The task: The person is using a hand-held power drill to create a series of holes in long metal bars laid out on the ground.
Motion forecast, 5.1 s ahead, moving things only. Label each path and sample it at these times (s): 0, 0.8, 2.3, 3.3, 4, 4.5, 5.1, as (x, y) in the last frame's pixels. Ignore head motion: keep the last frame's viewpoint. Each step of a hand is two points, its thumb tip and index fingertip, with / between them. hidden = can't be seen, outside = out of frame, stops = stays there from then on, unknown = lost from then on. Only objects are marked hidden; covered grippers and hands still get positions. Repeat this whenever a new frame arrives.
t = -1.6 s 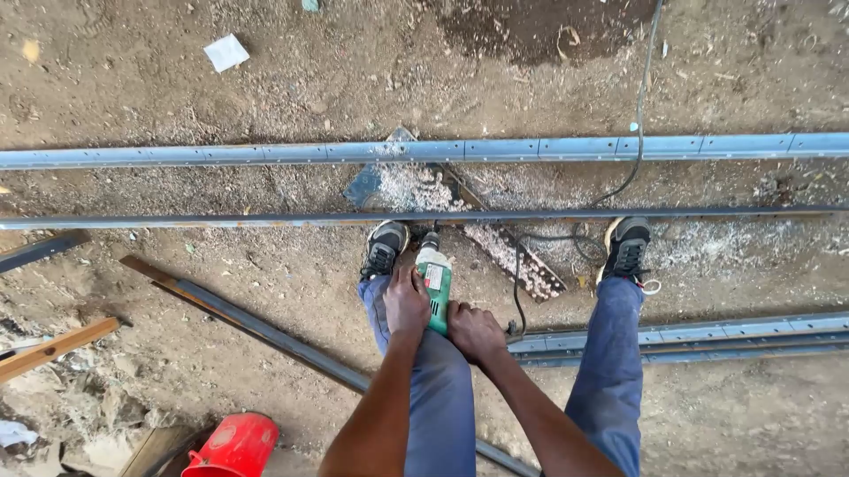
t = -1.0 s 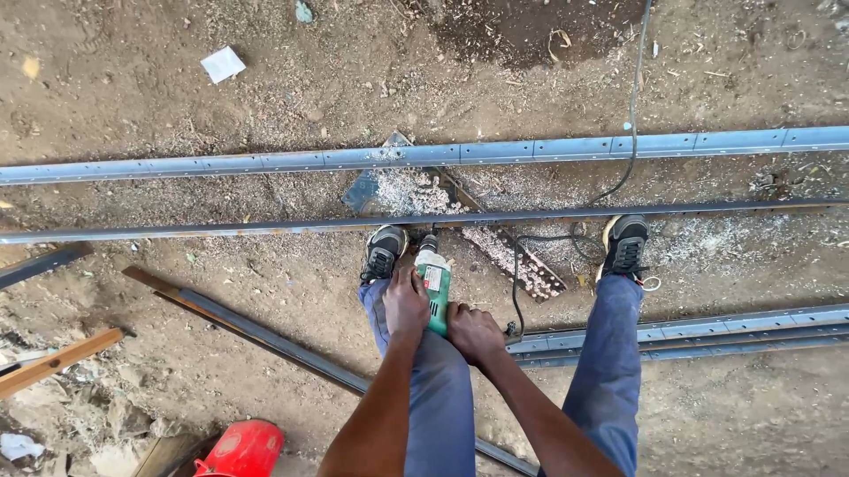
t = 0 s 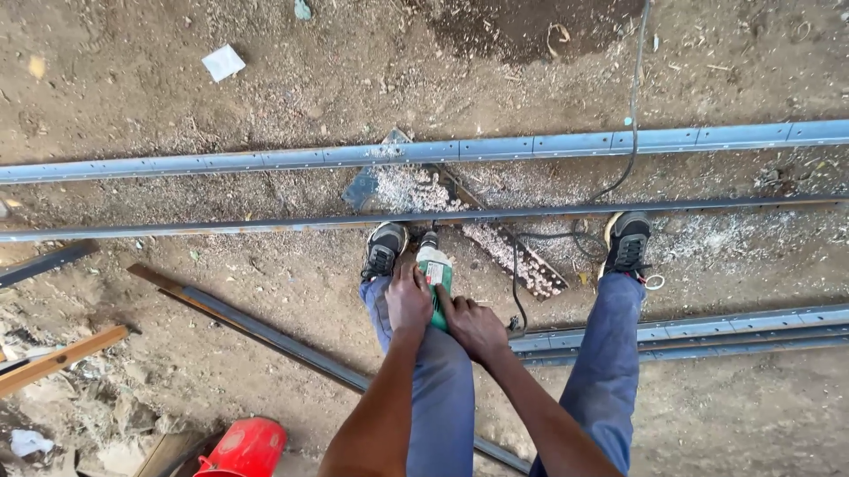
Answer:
left hand: (416, 272)/(418, 269) (417, 270)/(419, 267) (419, 269)/(422, 266) (452, 265)/(434, 274) (460, 267)/(433, 274) (457, 263)/(432, 272) (457, 265)/(435, 264)

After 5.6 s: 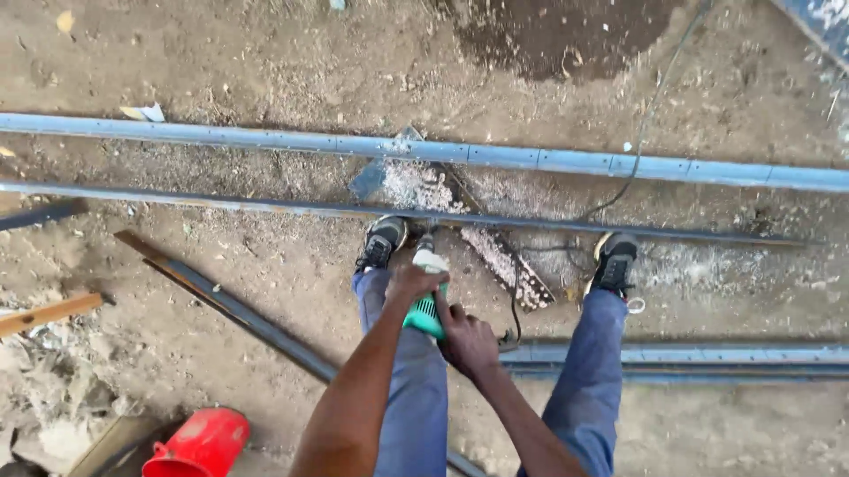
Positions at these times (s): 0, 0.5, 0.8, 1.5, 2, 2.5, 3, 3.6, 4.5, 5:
green and silver power drill: (427, 285) (423, 282) (421, 281) (417, 280) (418, 273) (419, 267) stops
left hand: (460, 275)/(424, 274) (436, 269)/(421, 274) (436, 271)/(420, 274) (431, 267)/(414, 272) (400, 269)/(398, 267) (407, 259)/(408, 256) (422, 267)/(421, 264) (420, 261)/(419, 261) (419, 273)/(420, 273) (415, 265)/(414, 259)
right hand: (447, 334)/(437, 293) (441, 330)/(433, 283) (439, 332)/(432, 284) (434, 329)/(426, 279) (428, 319)/(424, 269) (434, 314)/(428, 286) (440, 306)/(431, 286) (442, 302)/(434, 284) (436, 305)/(430, 288) (438, 303)/(428, 274)

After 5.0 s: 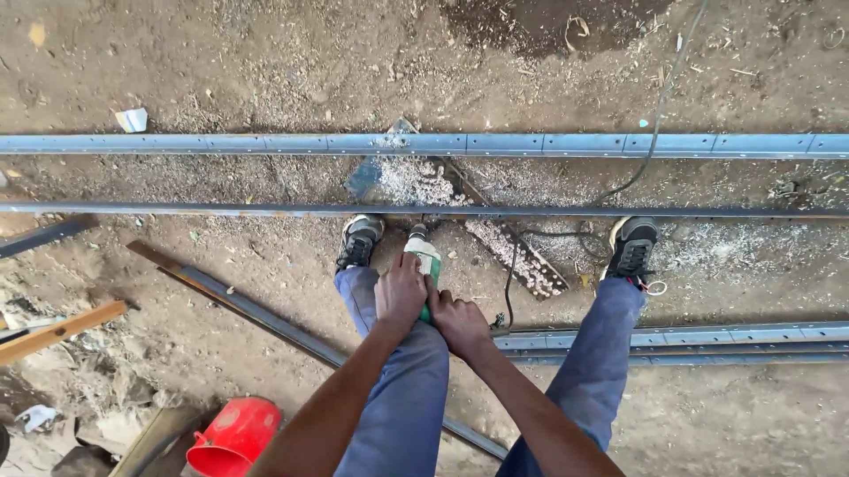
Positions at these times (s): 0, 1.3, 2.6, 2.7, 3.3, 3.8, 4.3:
left hand: (418, 274)/(417, 267) (434, 279)/(432, 277) stops
right hand: (443, 314)/(432, 285) (443, 314)/(443, 301) (443, 308)/(437, 298) (444, 309)/(437, 295) (443, 307)/(436, 293) (447, 309)/(437, 287) (450, 311)/(436, 283)

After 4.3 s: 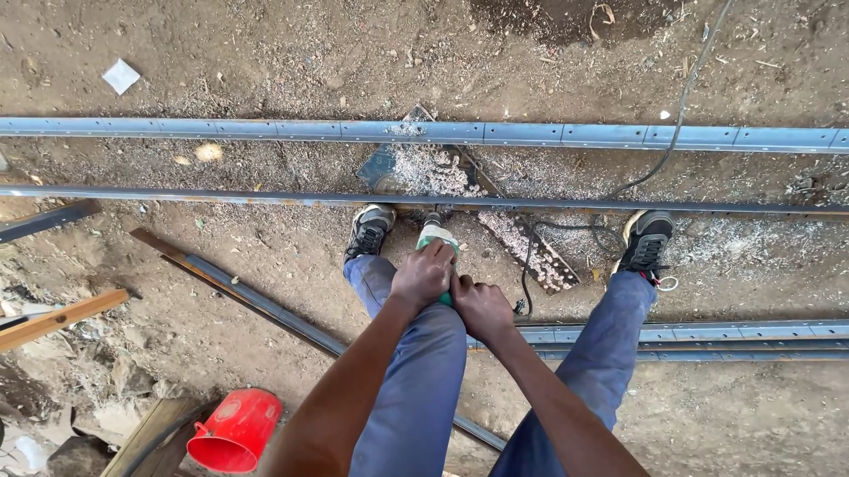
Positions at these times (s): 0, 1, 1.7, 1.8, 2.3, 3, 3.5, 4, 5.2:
left hand: (448, 262)/(447, 262) (446, 264)/(446, 260) (449, 272)/(451, 261) (451, 273)/(452, 259) (445, 264)/(444, 260) (442, 264)/(441, 265) (430, 265)/(432, 270) (443, 270)/(441, 273) (461, 250)/(416, 242)
right hand: (466, 301)/(452, 273) (464, 305)/(448, 274) (464, 307)/(452, 268) (465, 303)/(453, 268) (465, 300)/(444, 264) (457, 305)/(444, 273) (444, 307)/(439, 289) (449, 309)/(447, 299) (450, 302)/(438, 265)

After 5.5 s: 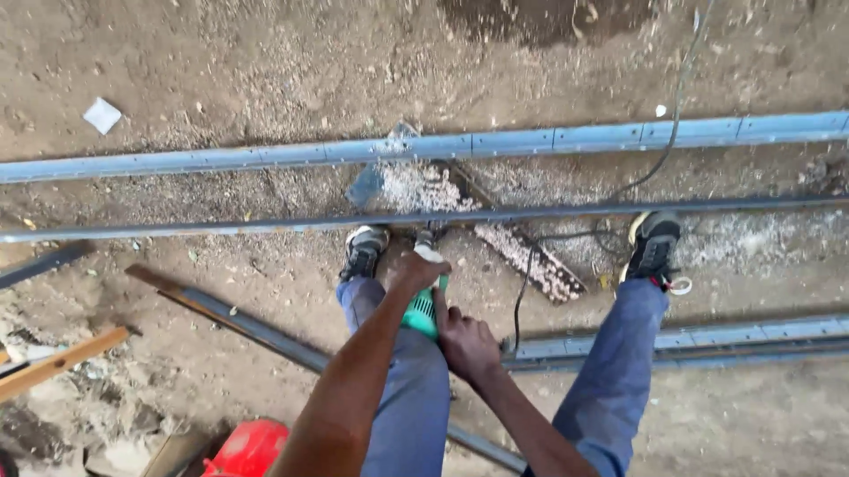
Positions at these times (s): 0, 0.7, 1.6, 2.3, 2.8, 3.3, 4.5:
green and silver power drill: (423, 286) (425, 285) (423, 284) (425, 285) (423, 285) (429, 310) (455, 296)
left hand: (454, 271)/(419, 265) (456, 269)/(426, 268) (458, 266)/(423, 267) (457, 265)/(429, 268) (447, 263)/(429, 265) (460, 282)/(412, 275) (456, 309)/(450, 288)
right hand: (448, 327)/(435, 288) (452, 326)/(438, 284) (451, 327)/(437, 288) (456, 323)/(440, 288) (452, 322)/(436, 294) (452, 364)/(440, 320) (486, 307)/(462, 299)

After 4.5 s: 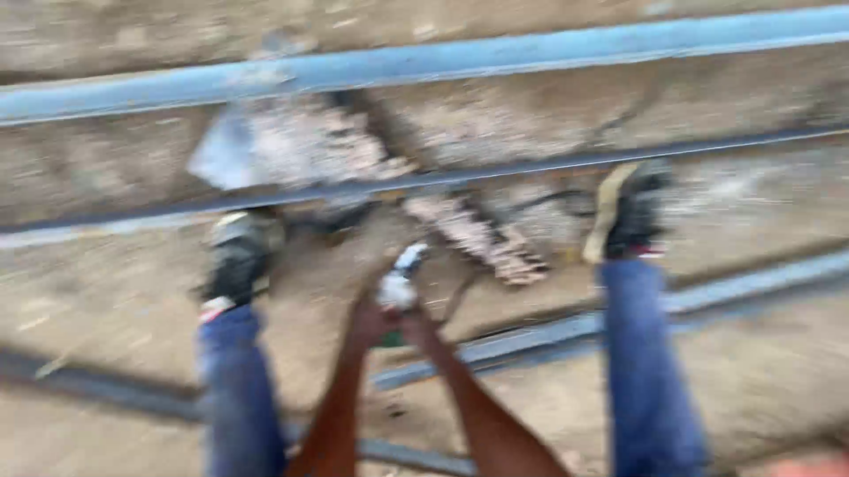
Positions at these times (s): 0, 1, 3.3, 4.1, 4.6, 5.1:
green and silver power drill: (397, 302) (352, 474) hidden hidden hidden hidden
left hand: (401, 321)/(389, 293) outside unknown
right hand: (437, 308)/(406, 303) outside unknown

